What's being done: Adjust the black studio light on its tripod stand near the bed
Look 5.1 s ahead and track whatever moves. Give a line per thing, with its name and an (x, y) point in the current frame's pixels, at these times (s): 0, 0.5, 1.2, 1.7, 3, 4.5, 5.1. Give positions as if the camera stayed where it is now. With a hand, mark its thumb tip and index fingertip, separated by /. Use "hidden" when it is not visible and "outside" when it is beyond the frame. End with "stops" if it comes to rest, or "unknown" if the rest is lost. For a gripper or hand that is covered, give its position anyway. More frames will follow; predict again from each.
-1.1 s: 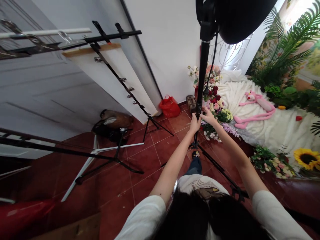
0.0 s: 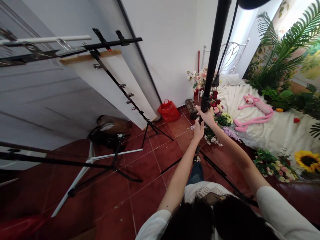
black studio light with round reflector on tripod stand: (207, 93) (206, 93) (205, 96) (205, 97) (204, 98) (205, 99) (216, 137)
left hand: (202, 122)/(201, 120) (201, 121)/(200, 119) (201, 122)/(201, 121) (201, 121)/(201, 121) (201, 122)/(200, 120) (203, 122)/(201, 120) (242, 152)/(240, 151)
right hand: (196, 106)/(199, 111) (196, 102)/(197, 106) (207, 122)/(204, 119) (208, 117)/(205, 116) (209, 114)/(207, 118) (215, 144)/(216, 146) (289, 211)/(288, 213)

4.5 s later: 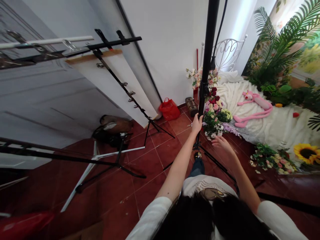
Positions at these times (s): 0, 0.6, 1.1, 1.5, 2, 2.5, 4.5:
black studio light with round reflector on tripod stand: (203, 92) (211, 126) stops
left hand: (202, 115)/(201, 114) (241, 144)/(239, 143) outside outside outside outside outside
right hand: (215, 136)/(215, 138) (285, 195)/(284, 196) outside outside outside outside outside

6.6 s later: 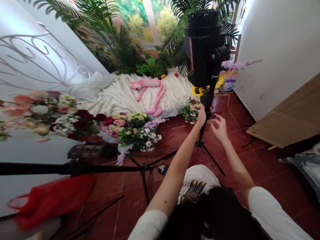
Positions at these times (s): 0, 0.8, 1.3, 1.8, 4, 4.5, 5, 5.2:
black studio light with round reflector on tripod stand: (79, 168) (79, 168) (79, 168) (79, 168) outside outside outside outside
left hand: (202, 104)/(207, 107) (204, 103)/(208, 108) (203, 104)/(209, 109) (202, 120)/(203, 119) (37, 171)/(60, 164) (39, 170)/(60, 163) stops
right hand: (211, 123)/(209, 120) (213, 118)/(209, 115) (216, 115)/(210, 114) (202, 132)/(199, 133) unknown

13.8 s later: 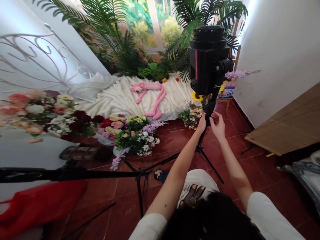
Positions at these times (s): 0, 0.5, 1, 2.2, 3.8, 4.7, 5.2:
black studio light with red stripe on tripod stand: (215, 93) (216, 93) (220, 85) (218, 85) (218, 83) stops
left hand: (203, 111)/(211, 115) (204, 112)/(210, 113) (208, 113)/(209, 116) stops
right hand: (211, 118)/(213, 113) (201, 112)/(205, 113) (202, 100)/(207, 104) (211, 129)/(210, 129) (213, 129)/(209, 125) (218, 124)/(216, 126) (214, 121)/(214, 130)

